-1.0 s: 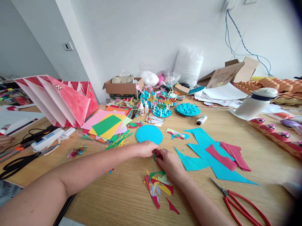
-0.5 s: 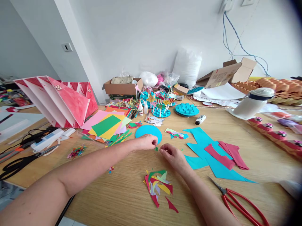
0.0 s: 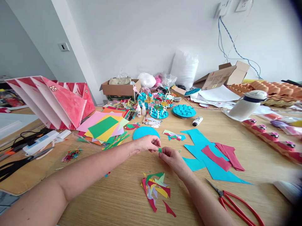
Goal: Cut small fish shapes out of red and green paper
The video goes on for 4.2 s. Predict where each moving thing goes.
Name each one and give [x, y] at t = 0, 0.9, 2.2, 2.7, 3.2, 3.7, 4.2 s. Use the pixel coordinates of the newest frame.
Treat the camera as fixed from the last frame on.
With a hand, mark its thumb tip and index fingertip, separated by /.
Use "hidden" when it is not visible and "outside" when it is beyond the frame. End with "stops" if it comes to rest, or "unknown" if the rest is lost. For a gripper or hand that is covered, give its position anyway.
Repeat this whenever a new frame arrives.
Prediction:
curved green paper scrap: [155, 175] [155, 175] [155, 175] [155, 175] [162, 153] hidden hidden
left hand: [159, 150]/[159, 147] [158, 156]/[160, 152] [171, 134]/[170, 132] [152, 166]/[156, 167] [159, 152]/[158, 154] [177, 134]/[175, 131] [161, 149]/[165, 150]
right hand: [159, 154]/[163, 158] [162, 152]/[163, 158] [166, 157]/[164, 162] [166, 174]/[162, 180] [168, 159]/[167, 162] [167, 158]/[164, 163] [166, 174]/[160, 178]

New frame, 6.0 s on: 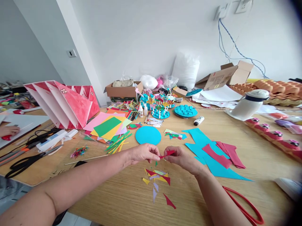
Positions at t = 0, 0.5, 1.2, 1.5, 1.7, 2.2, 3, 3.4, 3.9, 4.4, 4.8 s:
pale green paper scrap: [165, 155] [167, 150] [166, 145] [166, 144] [165, 146] [166, 148] [165, 147] [164, 148] [164, 145] hidden hidden
long red paper scrap: [166, 154] [162, 145] [162, 151] [160, 144] [163, 145] [163, 149] [166, 147] [166, 145] [164, 148] [167, 139] [174, 132]
left hand: [162, 161]/[159, 159] [158, 151]/[155, 152] [161, 153]/[158, 154] [160, 145]/[159, 148] [164, 147]/[163, 150] [164, 148]/[164, 151] [167, 148]/[167, 144] [162, 146]/[164, 142] [167, 147]/[167, 143] [171, 138]/[171, 138] [177, 129]/[176, 127]
right hand: [166, 158]/[167, 160] [168, 150]/[171, 153] [172, 140]/[174, 143] [167, 144]/[170, 148] [164, 146]/[167, 149] [164, 146]/[168, 150] [163, 148]/[166, 150] [167, 143]/[165, 145] [164, 146]/[166, 149] [174, 141]/[176, 141] [181, 140]/[180, 140]

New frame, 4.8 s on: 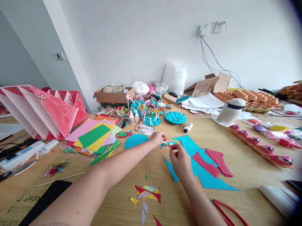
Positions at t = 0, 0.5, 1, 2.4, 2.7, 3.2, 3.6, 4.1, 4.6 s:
red and yellow paper scraps: [151, 195] [151, 195] [152, 196] [150, 181] [150, 173] [150, 173] [151, 172] [145, 174] [147, 177]
left hand: [167, 137]/[167, 135] [160, 142]/[164, 138] [141, 195]/[141, 191] [144, 179]/[144, 181] [145, 174]/[142, 171] [148, 175]/[146, 173] [146, 170]/[143, 172] [150, 176]/[146, 177] [148, 180]/[147, 178]
right hand: [171, 150]/[170, 150] [159, 160]/[160, 163] [154, 193]/[152, 196] [149, 176]/[149, 185] [149, 169]/[155, 180] [151, 166]/[153, 172] [151, 168]/[154, 170] [150, 173]/[151, 173] [151, 174]/[150, 177]

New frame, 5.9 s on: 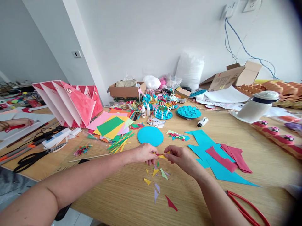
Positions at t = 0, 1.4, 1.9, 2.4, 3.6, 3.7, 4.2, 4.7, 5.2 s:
red and yellow paper scraps: [161, 155] [176, 135] stops
yellow paper triangle: [155, 171] [155, 171] [155, 171] hidden [165, 153] [165, 154] [168, 155] [164, 162] [164, 158]
left hand: [158, 157]/[157, 161] [160, 149]/[162, 152] [145, 165]/[150, 166] [145, 166]/[150, 167] [161, 173]/[163, 173] [161, 172]/[162, 173] [159, 167]/[161, 168] [164, 162]/[162, 159] [162, 151]/[163, 149]
right hand: [165, 155]/[165, 157] [169, 158]/[166, 163] [156, 171]/[154, 172] [154, 170]/[154, 171] [167, 154]/[170, 158] [167, 154]/[170, 158] [169, 155]/[172, 158] [166, 161]/[168, 164] [170, 159]/[170, 159]

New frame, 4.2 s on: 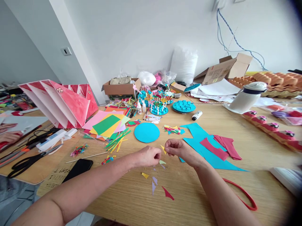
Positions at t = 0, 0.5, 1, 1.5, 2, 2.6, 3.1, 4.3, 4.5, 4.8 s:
yellow paper triangle: [163, 149] [161, 156] [160, 152] [156, 148] [163, 135] [174, 127] stops
left hand: [156, 161]/[158, 162] [161, 156]/[158, 153] [158, 146]/[160, 144] [152, 147]/[152, 149] [161, 133]/[160, 135] [173, 126]/[171, 124] [158, 137]/[160, 139] [155, 187]/[153, 185] [154, 188]/[155, 185] [155, 186]/[152, 187]
right hand: [165, 149]/[168, 152] [162, 155]/[164, 158] [166, 153]/[166, 152] [166, 157]/[163, 157] [168, 147]/[163, 148] [163, 150]/[158, 152] [163, 146]/[161, 148] unknown

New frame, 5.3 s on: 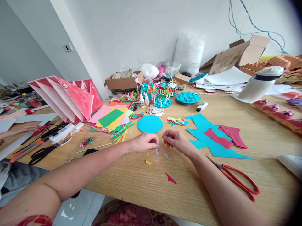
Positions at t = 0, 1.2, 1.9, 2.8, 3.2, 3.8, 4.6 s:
lilac paper scraps: [157, 150] [161, 137] [161, 137] [161, 136] [168, 130] [166, 134] [166, 134]
red paper triangle: [170, 179] [170, 179] [170, 179] [170, 179] [170, 179] [174, 182] [163, 161]
left hand: [156, 146]/[156, 147] [162, 137]/[159, 141] [160, 137]/[162, 138] [160, 138]/[162, 140] [162, 156]/[163, 158] [171, 179]/[170, 181] [159, 160]/[160, 161]
right hand: [163, 137]/[162, 141] [161, 139]/[163, 140] [163, 138]/[166, 140] [163, 138]/[165, 141] [168, 131]/[171, 135] [166, 134]/[170, 138] [166, 134]/[169, 138]

